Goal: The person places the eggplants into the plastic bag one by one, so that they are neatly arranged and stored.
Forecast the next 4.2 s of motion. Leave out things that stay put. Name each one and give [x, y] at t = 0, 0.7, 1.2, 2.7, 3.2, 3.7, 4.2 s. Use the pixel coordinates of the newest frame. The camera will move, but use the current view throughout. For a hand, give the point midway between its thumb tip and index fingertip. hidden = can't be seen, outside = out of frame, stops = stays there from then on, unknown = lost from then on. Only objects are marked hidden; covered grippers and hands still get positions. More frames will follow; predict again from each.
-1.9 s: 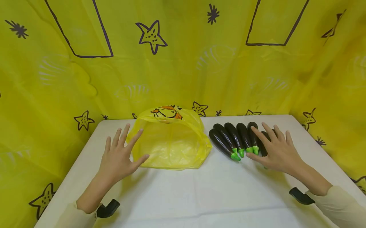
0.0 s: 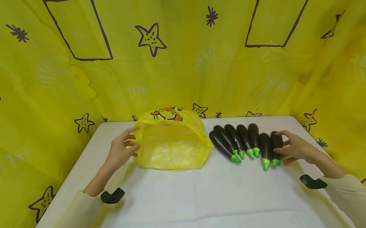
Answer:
dark eggplant with green stem: [276, 148] [281, 146] [276, 138] [226, 137] [201, 143] [188, 146] [179, 146]
right hand: [278, 144] [282, 142] [277, 134] [228, 132] [203, 139] [190, 143] [180, 143]

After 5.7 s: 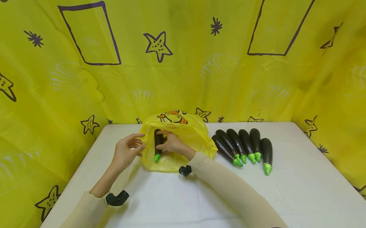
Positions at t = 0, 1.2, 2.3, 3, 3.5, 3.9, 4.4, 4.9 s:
right hand: [159, 141] [159, 141] [159, 141] [160, 142] [165, 149] [168, 151] [176, 152] [190, 151]

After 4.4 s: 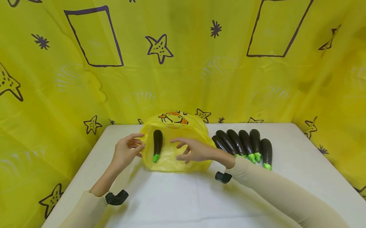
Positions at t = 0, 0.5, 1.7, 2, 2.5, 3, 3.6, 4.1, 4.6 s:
right hand: [176, 152] [190, 150] [244, 139] [253, 140] [263, 142] [268, 145] [269, 150] stops

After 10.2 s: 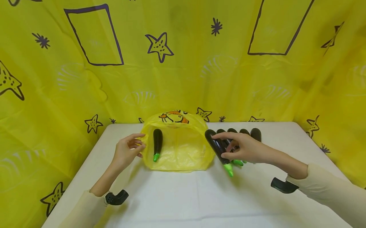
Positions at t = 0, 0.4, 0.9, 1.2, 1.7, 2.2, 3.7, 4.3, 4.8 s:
dark eggplant with green stem: [219, 151] [206, 153] [197, 154] [190, 154] [184, 153] [186, 153] [172, 146] [168, 146] [168, 147]
right hand: [221, 148] [207, 150] [197, 151] [191, 151] [184, 151] [185, 151] [172, 142] [168, 143] [168, 143]

